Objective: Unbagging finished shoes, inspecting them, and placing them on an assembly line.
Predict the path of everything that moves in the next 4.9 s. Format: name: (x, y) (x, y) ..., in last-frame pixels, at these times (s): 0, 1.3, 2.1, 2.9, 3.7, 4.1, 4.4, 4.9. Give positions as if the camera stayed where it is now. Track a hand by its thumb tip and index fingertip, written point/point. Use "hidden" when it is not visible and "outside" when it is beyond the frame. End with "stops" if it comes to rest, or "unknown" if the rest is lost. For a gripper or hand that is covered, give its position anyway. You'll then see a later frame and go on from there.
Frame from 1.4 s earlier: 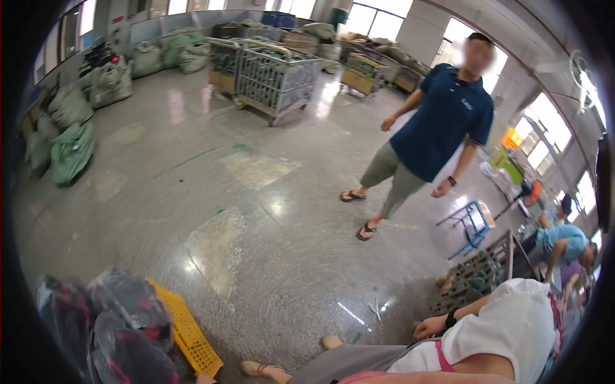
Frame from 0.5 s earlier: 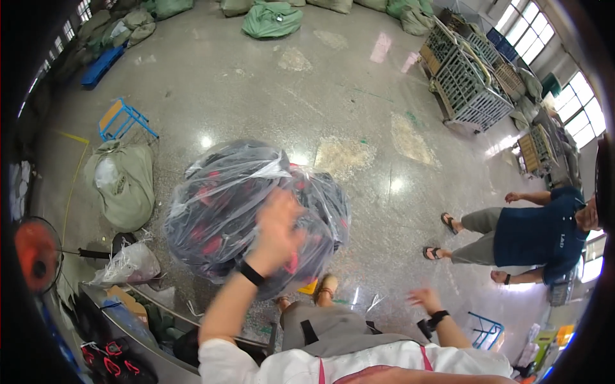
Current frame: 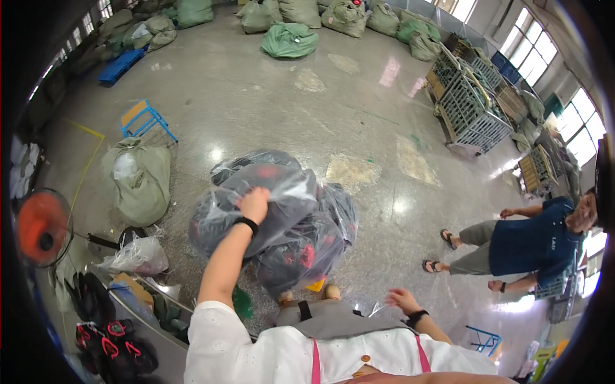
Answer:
clear plastic bag of shoes: (255, 206) (426, 193) (369, 96) (289, 166) (286, 170) (296, 187) (304, 184) (290, 173)
left hand: (263, 194)/(263, 195) (353, 226)/(365, 195) (230, 343)/(338, 246) (289, 201)/(285, 178) (289, 195)/(290, 187) (301, 223)/(288, 197) (307, 218)/(306, 202) (223, 225)/(230, 208)
right hand: (394, 297)/(392, 293) (498, 181)/(483, 164) (436, 36)/(426, 32) (329, 180)/(325, 165) (300, 186)/(299, 181) (319, 207)/(326, 200) (335, 197)/(334, 188) (385, 156)/(389, 139)

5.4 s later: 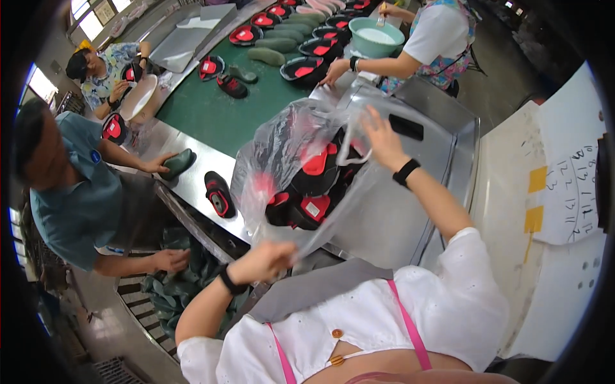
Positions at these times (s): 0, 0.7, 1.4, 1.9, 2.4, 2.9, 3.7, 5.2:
clear plastic bag of shoes: (300, 173) (296, 158) (286, 177) stops
black and red shoe: hidden (309, 163) (344, 184) (363, 196) (418, 194) (328, 223) (448, 206) (294, 136)
black and red shoe: hidden hidden (260, 194) (252, 192) (297, 177) (267, 157) (261, 173) (199, 180)
left hand: (290, 261)/(290, 257) (277, 160)/(278, 137) (241, 184)/(249, 176) (240, 199)/(233, 206) (246, 166)/(246, 153) (259, 166)/(252, 151) (228, 180)/(235, 153) (196, 197)/(199, 190)
right hand: (371, 145)/(358, 122) (354, 137)/(370, 136) (363, 200)/(359, 202) (390, 201)/(413, 200) (420, 168)/(415, 129) (310, 193)/(296, 181) (371, 205)/(366, 186) (312, 134)/(300, 96)

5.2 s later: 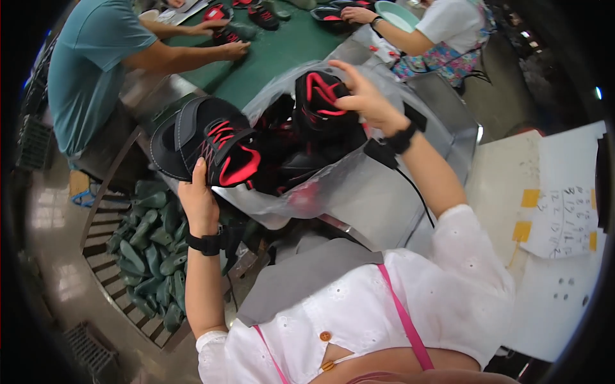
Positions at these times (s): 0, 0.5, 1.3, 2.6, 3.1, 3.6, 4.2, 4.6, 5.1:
clear plastic bag of shoes: (298, 149) (298, 149) (298, 149) (294, 136) (310, 139) (303, 145) (313, 167) (325, 145) (313, 143)
black and red shoe: (322, 104) (380, 107) (370, 93) (340, 63) stops
black and red shoe: (205, 142) (222, 98) (172, 82) (185, 48) stops
left hand: (199, 161)/(202, 153) (214, 120)/(215, 115) (159, 82)/(167, 79) (282, 170)/(296, 146) unknown
right hand: (337, 105)/(327, 67) (437, 123)/(416, 98) (382, 103)/(377, 98) (346, 139)/(336, 113) (365, 141)/(347, 113) (350, 95)/(349, 84) (349, 143)/(349, 142) (343, 128)/(342, 98) (334, 98)/(331, 103)

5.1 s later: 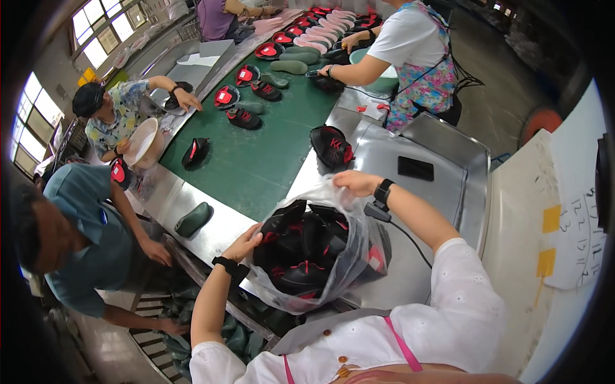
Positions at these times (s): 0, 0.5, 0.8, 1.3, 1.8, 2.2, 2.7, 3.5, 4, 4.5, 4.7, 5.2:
clear plastic bag of shoes: (312, 245) (313, 256) (300, 261) (310, 273) stops
black and red shoe: hidden hidden (281, 239) (283, 235) (250, 218) (244, 245) (246, 242) (254, 196) (287, 218) (233, 274) (218, 256) (287, 252)
black and red shoe: hidden hidden hidden hidden hidden (306, 225) (313, 245) (369, 175) (329, 186) stops
black and red shoe: hidden hidden hidden hidden hidden hidden hidden hidden hidden (316, 241) (331, 215) (346, 226)
left hand: (261, 235)/(262, 224) (260, 261)/(246, 237) (288, 293)/(289, 284) (278, 258)/(266, 233) (243, 239)/(238, 224) (245, 268)/(239, 253) (246, 265)/(241, 251) (252, 203)/(256, 193) (276, 217)/(274, 204) (228, 291)/(227, 277) (238, 284)/(228, 263) (269, 261)/(267, 257)
right hand: (335, 183)/(333, 187) (385, 225)/(379, 206) (365, 252)/(353, 232) (323, 243)/(321, 232) (303, 245)/(293, 220) (300, 231)/(290, 213) (329, 268)/(312, 256) (366, 219)/(373, 207) (327, 246)/(320, 241) (319, 242)/(314, 242) (328, 216)/(311, 206) (338, 237)/(318, 211)

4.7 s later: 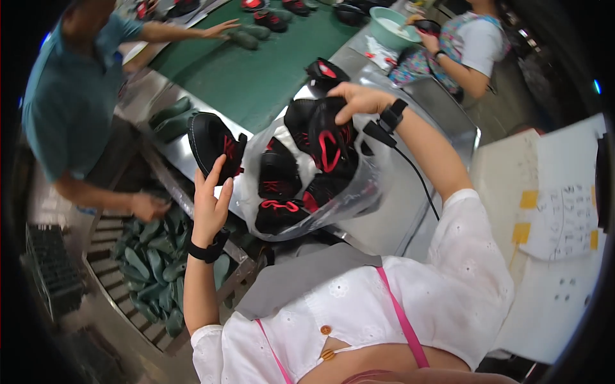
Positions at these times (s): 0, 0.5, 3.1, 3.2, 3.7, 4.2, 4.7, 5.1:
black and red shoe: (215, 146) (297, 148) (174, 61) (174, 61) hidden hidden hidden hidden
black and red shoe: (329, 136) (346, 147) (197, 40) (197, 40) hidden hidden hidden hidden
black and red shoe: (279, 173) (279, 173) (279, 173) (279, 173) (277, 176) (340, 134) (320, 180) (366, 163)
black and red shoe: (282, 215) (282, 215) (282, 215) (282, 215) (289, 226) (244, 177) (287, 154) (334, 157)
left hand: (229, 182)/(224, 156) (274, 155)/(270, 155) (257, 199)/(257, 156) (251, 197)/(246, 155) (280, 247)/(274, 214) (256, 218)/(236, 187) (303, 205)/(300, 177) (272, 180)/(271, 177)
right hand: (338, 127)/(322, 115) (358, 138)/(340, 112) (346, 190)/(330, 163) (347, 193)/(329, 164) (279, 171)/(281, 163) (369, 121)/(353, 115) (345, 160)/(331, 154) (389, 160)/(374, 155)

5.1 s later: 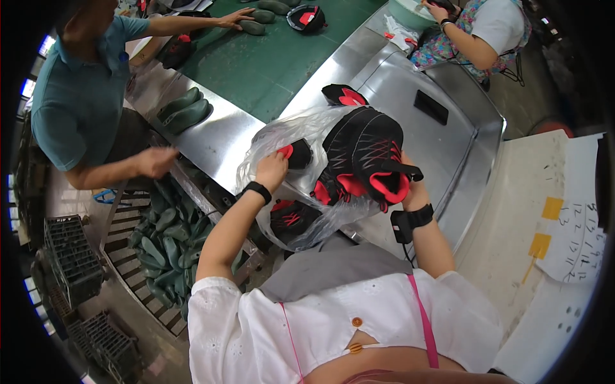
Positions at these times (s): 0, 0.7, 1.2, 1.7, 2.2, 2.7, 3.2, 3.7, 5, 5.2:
clear plastic bag of shoes: (303, 182) (303, 182) (303, 182) (303, 182) (316, 172) (320, 177) (320, 171) stops
black and red shoe: (380, 156) (408, 160) (358, 143) (187, 24) (199, 48) (199, 48) hidden hidden hidden hidden
black and red shoe: (344, 149) (375, 152) hidden hidden hidden hidden (225, 20) stops
black and red shoe: (295, 154) (280, 73) (306, 43) stops
black and red shoe: (291, 219) (291, 219) (291, 219) (291, 219) (299, 212) (302, 216) (360, 156) (390, 163) (361, 67) (361, 67)
black and red shoe: (329, 188) (329, 188) (329, 188) (329, 188) (329, 188) (329, 188) (329, 188) (346, 186) hidden hidden
left hand: (284, 167)/(283, 164) (258, 74)/(260, 72) (350, 139)/(350, 113) (177, 41)/(177, 44) (290, 234)/(294, 204) (288, 227)/(284, 210) (318, 198)/(324, 192) (332, 196)/(331, 180) (353, 176)/(361, 145) (347, 178)/(349, 155)
right hand: (406, 152)/(391, 145) (413, 174)/(405, 156) (387, 134)/(378, 130) (352, 150)/(347, 133) (335, 202)/(330, 196) (347, 220)/(345, 215) (376, 158)/(380, 140) (418, 160)/(400, 154) (383, 70)/(392, 63) (341, 156)/(330, 144)

